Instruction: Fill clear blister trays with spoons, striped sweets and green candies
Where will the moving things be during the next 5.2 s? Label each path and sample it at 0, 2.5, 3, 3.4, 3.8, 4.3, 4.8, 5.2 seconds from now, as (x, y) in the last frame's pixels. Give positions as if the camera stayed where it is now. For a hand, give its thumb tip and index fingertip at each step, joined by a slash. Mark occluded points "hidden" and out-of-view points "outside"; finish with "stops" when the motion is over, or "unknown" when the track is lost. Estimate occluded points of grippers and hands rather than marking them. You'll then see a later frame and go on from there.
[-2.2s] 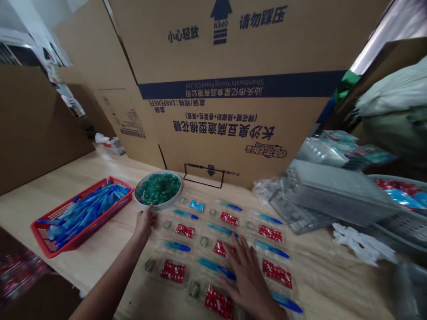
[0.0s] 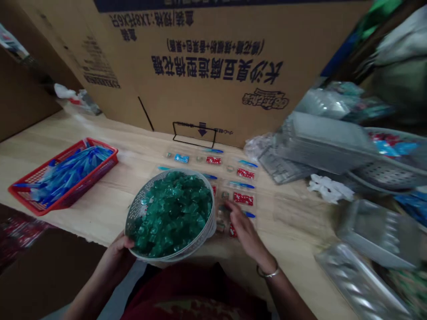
white basket of green candies: (171, 216) hidden hidden (175, 187) stops
stack of clear blister trays: (357, 284) (357, 284) (357, 284) (343, 273) (304, 267) (303, 264) (293, 275) (289, 273)
clear blister tray: hidden hidden hidden hidden hidden hidden (300, 272) (306, 224)
right hand: (230, 213)/(224, 199) (393, 208)/(380, 203) (419, 163)/outside (334, 282)/(347, 268) (303, 289)/(304, 259) (314, 290)/(303, 261) (300, 302)/(293, 299) (323, 258)/(317, 261)

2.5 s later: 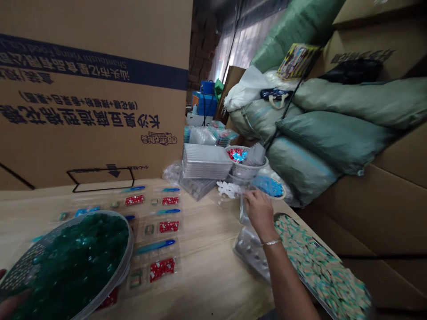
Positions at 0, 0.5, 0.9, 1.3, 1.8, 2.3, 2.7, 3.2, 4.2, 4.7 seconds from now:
stack of clear blister trays: (254, 252) (254, 252) (253, 256) (230, 271) (229, 270) (222, 289) (218, 291) (217, 295) (217, 318) outside
clear blister tray: hidden hidden hidden hidden hidden (222, 281) (219, 233) (208, 235) stops
clear blister tray: hidden hidden hidden hidden hidden hidden hidden hidden (221, 306) (216, 275)
right hand: (245, 197)/(242, 196) (241, 168)/(241, 157) (245, 271)/(248, 251) (227, 299)/(222, 267) (234, 292)/(221, 269) (222, 319)/outside (229, 256)/(228, 262) outside/(226, 311) (241, 314)/outside (222, 277)/(219, 282)

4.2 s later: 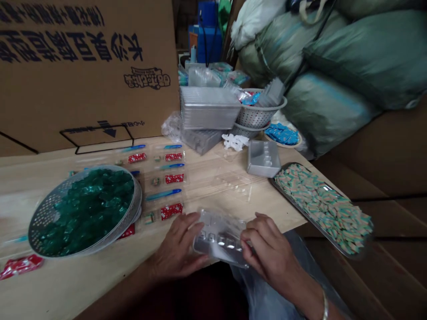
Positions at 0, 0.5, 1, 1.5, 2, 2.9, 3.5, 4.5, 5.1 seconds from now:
stack of clear blister trays: (222, 242) (218, 247) (211, 251) (206, 249) (200, 251) (196, 256) (198, 254) (187, 261) (166, 264)
clear blister tray: (223, 229) (218, 206) (216, 198) stops
clear blister tray: hidden hidden hidden hidden hidden (242, 248) (261, 213) stops
clear blister tray: hidden hidden hidden hidden hidden hidden hidden (194, 256) (216, 246)
left hand: (204, 257)/(206, 226) (195, 273)/(196, 266) (190, 277)/(189, 263) (193, 278)/(193, 259) (187, 278)/(186, 262) (185, 275)/(183, 242) (191, 282)/(191, 252) (168, 294)/(170, 238) (148, 307)/(147, 280)
right hand: (243, 237)/(238, 242) (226, 212)/(223, 216) (218, 194)/(216, 183) (205, 280)/(210, 271) (204, 280)/(204, 272) (243, 268)/(238, 273) (197, 294)/(206, 278) (215, 298)/(213, 309) (202, 275)/(198, 270)

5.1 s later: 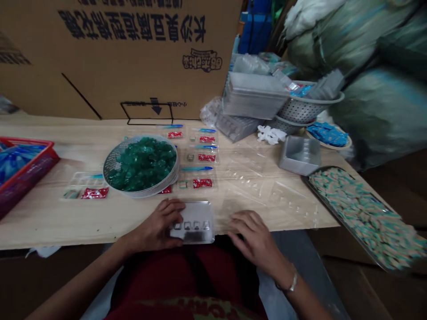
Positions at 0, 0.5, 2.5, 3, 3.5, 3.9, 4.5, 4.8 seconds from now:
stack of clear blister trays: (192, 222) (189, 221) (249, 216) (390, 49) (288, 74) stops
clear blister tray: (242, 216) (237, 209) stops
right hand: (227, 233)/(224, 228) (196, 240)/(198, 238) (283, 224)/(277, 204) (389, 56)/(394, 61) unknown

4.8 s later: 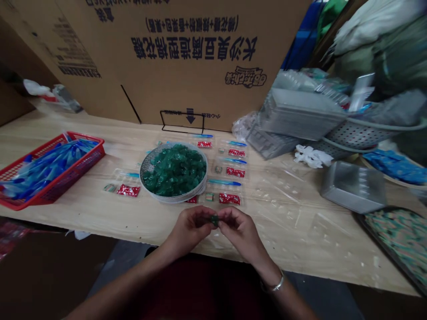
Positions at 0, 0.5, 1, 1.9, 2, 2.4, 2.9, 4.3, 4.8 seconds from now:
handful of green candies: (214, 220) (214, 224) (212, 232) (210, 215) (212, 212) (212, 214) (211, 213) (213, 231) (201, 228)
left hand: (219, 227)/(217, 217) (222, 226)/(213, 218) (207, 236)/(209, 232) (211, 209)/(204, 207) (217, 214)/(211, 211) (216, 221)/(212, 215) (212, 212)/(206, 212) (222, 241)/(207, 230) (192, 224)/(185, 222)
right hand: (217, 222)/(216, 218) (218, 225)/(217, 221) (226, 238)/(221, 242) (226, 225)/(217, 219) (219, 220)/(210, 214) (218, 221)/(214, 218) (218, 218)/(218, 219) (219, 240)/(222, 239) (209, 234)/(210, 238)

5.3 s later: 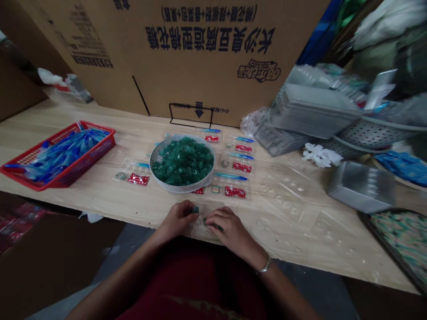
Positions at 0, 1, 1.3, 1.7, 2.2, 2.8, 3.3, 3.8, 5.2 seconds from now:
clear blister tray: (204, 221) (204, 221) (216, 224) (216, 225) (216, 224) (217, 224) (217, 223) (215, 221) (223, 225)
handful of green candies: (199, 213) (203, 224) (220, 228) (220, 227) (218, 226) (221, 229) (215, 224) (214, 224) (227, 224)
left hand: (200, 215)/(196, 215) (193, 219)/(196, 209) (200, 226)/(207, 223) (207, 231)/(212, 233) (208, 230)/(212, 225) (229, 237)/(217, 232) (207, 229)/(213, 216) (205, 228)/(212, 224) (236, 225)/(228, 220)
right hand: (207, 227)/(205, 229) (200, 227)/(196, 221) (230, 225)/(226, 223) (226, 230)/(219, 225) (225, 227)/(221, 222) (225, 231)/(221, 228) (228, 227)/(224, 226) (224, 227)/(219, 225) (230, 217)/(232, 225)

